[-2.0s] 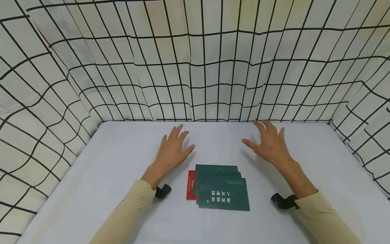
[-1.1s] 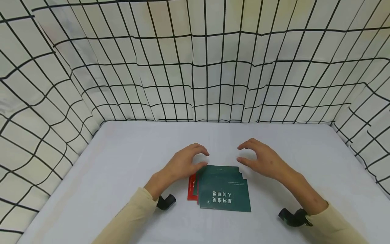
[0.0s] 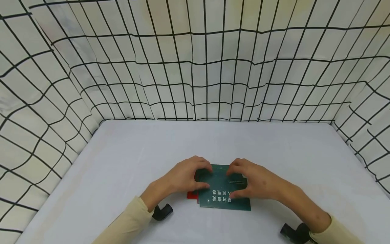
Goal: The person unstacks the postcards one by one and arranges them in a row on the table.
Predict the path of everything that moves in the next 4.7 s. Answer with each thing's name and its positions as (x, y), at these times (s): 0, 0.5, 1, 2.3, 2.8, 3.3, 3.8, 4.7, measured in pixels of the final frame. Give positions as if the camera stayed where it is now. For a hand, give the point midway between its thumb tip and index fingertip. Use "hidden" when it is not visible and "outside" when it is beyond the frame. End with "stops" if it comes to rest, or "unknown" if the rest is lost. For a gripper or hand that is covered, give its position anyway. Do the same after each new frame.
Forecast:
green postcard with two lines of white text: (224, 193) (224, 193) (224, 193) (223, 186) (222, 183) (221, 175) (218, 164) (209, 153)
left hand: (203, 179) (203, 186) (204, 189) (204, 185) (203, 182) (201, 175) (195, 167) (187, 158)
right hand: (220, 186) (219, 194) (219, 197) (220, 190) (219, 187) (218, 178) (215, 164) (217, 149)

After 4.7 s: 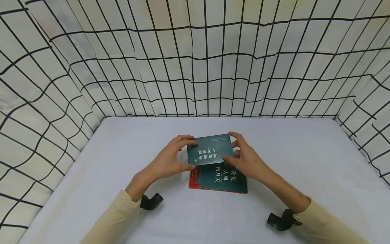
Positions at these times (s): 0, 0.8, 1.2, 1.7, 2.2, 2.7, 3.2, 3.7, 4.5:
green postcard with two lines of white text: (210, 150) (206, 146) (203, 144) (198, 141) (195, 141) (191, 140) (187, 139) (183, 139) (175, 136)
left hand: (188, 155) (182, 149) (177, 145) (172, 145) (169, 145) (166, 145) (162, 143) (159, 142) (152, 139)
right hand: (218, 145) (216, 142) (215, 142) (210, 141) (207, 142) (205, 143) (199, 143) (194, 145) (187, 144)

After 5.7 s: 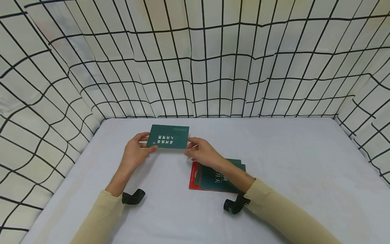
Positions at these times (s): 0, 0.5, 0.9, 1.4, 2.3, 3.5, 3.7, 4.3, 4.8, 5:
green postcard with two lines of white text: (168, 136) (164, 135) (162, 135) (157, 134) (148, 132) (137, 134) (133, 134) (131, 137) stops
left hand: (145, 140) (141, 138) (140, 138) (136, 137) (128, 133) (118, 135) (114, 136) (111, 138) (109, 142) (109, 142)
right hand: (178, 145) (174, 145) (172, 146) (166, 144) (156, 144) (146, 144) (142, 144) (139, 146) stops

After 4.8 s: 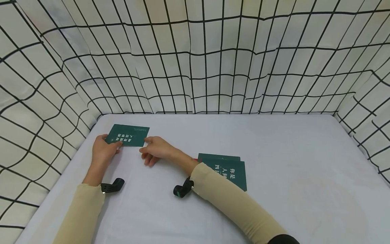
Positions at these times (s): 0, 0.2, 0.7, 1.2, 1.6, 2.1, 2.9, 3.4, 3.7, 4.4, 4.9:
left hand: (106, 139) (106, 139) (106, 141) (113, 137) (129, 135) (149, 142) (173, 154) (184, 161) (188, 163) (198, 167) (201, 169)
right hand: (136, 145) (136, 145) (136, 146) (139, 148) (146, 150) (162, 150) (185, 150) (200, 149) (207, 152) (216, 156) (220, 160)

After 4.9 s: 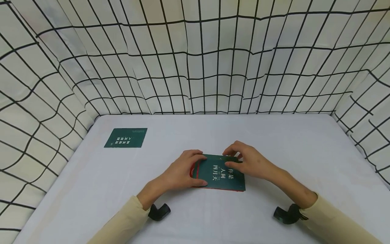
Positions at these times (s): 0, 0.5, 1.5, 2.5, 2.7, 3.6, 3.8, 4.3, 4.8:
green postcard with three lines of white text: (221, 174) (221, 173) (222, 172) (221, 170) (221, 170) (217, 161) (214, 159) (206, 158) (201, 155)
left hand: (199, 169) (199, 169) (199, 168) (200, 168) (200, 167) (193, 160) (192, 159) (188, 159) (185, 157)
right hand: (218, 160) (218, 166) (216, 174) (217, 173) (216, 173) (216, 165) (214, 164) (207, 163) (203, 161)

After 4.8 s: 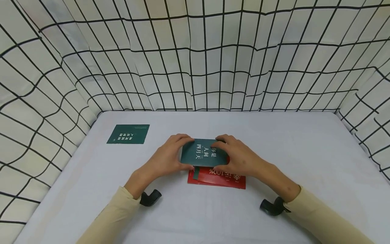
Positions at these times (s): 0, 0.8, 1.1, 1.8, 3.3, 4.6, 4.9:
green postcard with three lines of white text: (204, 152) (199, 147) (199, 145) (200, 138) (190, 136) (182, 132) (178, 131)
left hand: (187, 154) (178, 144) (177, 143) (177, 140) (167, 138) (160, 135) (156, 135)
right hand: (205, 158) (201, 152) (201, 148) (206, 137) (199, 133) (193, 135) (188, 135)

